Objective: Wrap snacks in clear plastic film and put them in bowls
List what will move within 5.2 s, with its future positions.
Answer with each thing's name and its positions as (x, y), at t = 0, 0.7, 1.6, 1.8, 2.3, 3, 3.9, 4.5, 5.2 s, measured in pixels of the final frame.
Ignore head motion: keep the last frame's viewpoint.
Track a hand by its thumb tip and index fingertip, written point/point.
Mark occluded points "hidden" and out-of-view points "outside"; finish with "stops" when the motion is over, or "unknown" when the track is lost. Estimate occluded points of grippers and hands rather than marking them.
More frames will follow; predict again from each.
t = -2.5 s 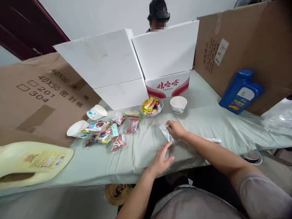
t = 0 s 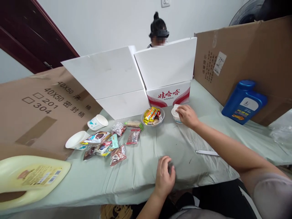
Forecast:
dark red snack packet: (134, 136) (134, 136) (170, 158) (171, 157) (172, 159) (165, 157) (166, 158) (167, 159) (168, 160)
clear plastic film sheet: (134, 136) (134, 136) (172, 157) (176, 152) (174, 157) (165, 156) (171, 154) (170, 160) (170, 164)
white utility knife: (208, 153) (208, 153) (208, 153) (208, 153) (208, 153) (181, 152) (210, 148) stops
left hand: (171, 166)/(172, 161) (159, 157)/(160, 151) (165, 151)/(166, 149) (164, 147)/(166, 145) (179, 146)/(184, 136) (161, 162)/(161, 156) (169, 168)/(164, 159) (149, 158)/(146, 156) (148, 178)/(153, 175)
right hand: (178, 113)/(175, 112) (190, 149)/(188, 145) (199, 152)/(197, 148) (199, 151)/(197, 148) (199, 152)/(197, 149) (164, 160)/(162, 157) (175, 159)/(172, 153) (179, 135)/(178, 136) (174, 151)/(172, 148)

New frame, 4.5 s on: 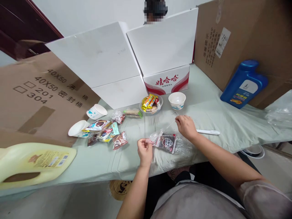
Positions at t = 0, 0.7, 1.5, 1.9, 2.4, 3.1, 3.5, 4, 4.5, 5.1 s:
dark red snack packet: (166, 142) (166, 143) (166, 148) (158, 102) stops
left hand: (149, 141)/(146, 140) (148, 157)/(153, 155) (165, 152)/(163, 142) (158, 106)/(152, 100) (164, 102)/(160, 93) (150, 138)/(149, 134) (146, 171)/(152, 161) (148, 160)/(150, 160) (143, 139)/(142, 135) (161, 156)/(159, 141)
right hand: (177, 120)/(176, 121) (172, 135)/(170, 133) (170, 156)/(167, 132) (170, 155)/(166, 134) (170, 153)/(167, 137) (172, 151)/(169, 134) (189, 168)/(177, 156) (190, 153)/(187, 154) (185, 134)/(184, 126) (175, 152)/(172, 135)

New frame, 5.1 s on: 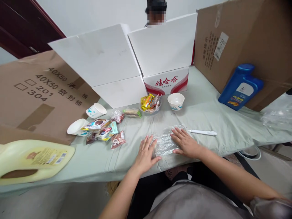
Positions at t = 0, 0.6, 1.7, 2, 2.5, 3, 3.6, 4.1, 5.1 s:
clear plastic film sheet: (165, 143) (166, 140) (173, 144) (173, 143) (170, 140) (169, 136) (170, 134) (167, 133) (174, 102)
left hand: (159, 156)/(157, 141) (142, 149)/(144, 148) (179, 162)/(179, 148) (175, 163)/(176, 147) (172, 157)/(174, 147) (168, 142)/(169, 138) (166, 143)/(171, 140) (166, 142)/(169, 138) (161, 139)/(164, 139)
right hand: (173, 152)/(170, 135) (189, 141)/(186, 141) (195, 157)/(190, 158) (182, 147)/(178, 148) (165, 129)/(164, 127) (169, 123)/(169, 121) (173, 147)/(170, 148) (168, 127)/(168, 126) (169, 101)/(171, 102)

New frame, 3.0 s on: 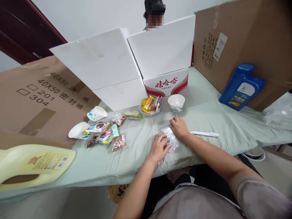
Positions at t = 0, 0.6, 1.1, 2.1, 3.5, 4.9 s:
clear plastic film sheet: (170, 138) (171, 136) (169, 135) (175, 104) hidden hidden
clear bowl of snacks: (151, 106) (151, 106) (151, 106) (151, 106) (152, 106) (202, 84)
white utility knife: (204, 133) (204, 133) (204, 133) (204, 133) (204, 133) (197, 134)
left hand: (169, 144)/(170, 140) (167, 145)/(172, 142) (167, 144)/(171, 140) (162, 141)/(165, 141) (163, 142)/(166, 142) (134, 119)/(139, 108)
right hand: (170, 125)/(170, 123) (175, 149)/(171, 150) (169, 129)/(169, 128) (170, 103)/(172, 103) (162, 111)/(162, 109) (204, 139)/(202, 132)

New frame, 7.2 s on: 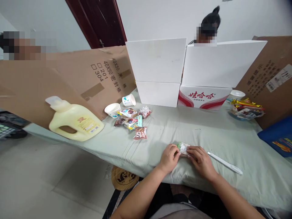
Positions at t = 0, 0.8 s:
film-wrapped snack with green ends: (185, 149) (190, 153)
left hand: (179, 153)/(180, 154) (158, 134)/(160, 130)
right hand: (190, 155)/(186, 152) (194, 159)/(193, 159)

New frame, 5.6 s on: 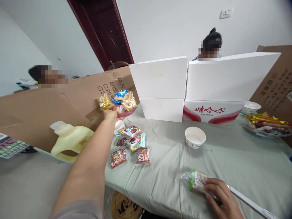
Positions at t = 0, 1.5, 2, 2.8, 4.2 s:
translucent pink plastic bowl: (121, 109) (165, 143) (157, 132) (148, 121) (204, 136)
bunch of yellow and blue wrapped snacks: (117, 100) (164, 138) (150, 132) (148, 136) (156, 133)
left hand: (120, 109)/(116, 106) (166, 155)/(168, 126) (154, 145)/(144, 120) (160, 136)/(152, 125) (158, 156)/(160, 150)
right hand: (208, 195)/(207, 189) (177, 146)/(174, 145) (156, 132)/(163, 120) (156, 130)/(152, 116) (217, 140)/(223, 136)

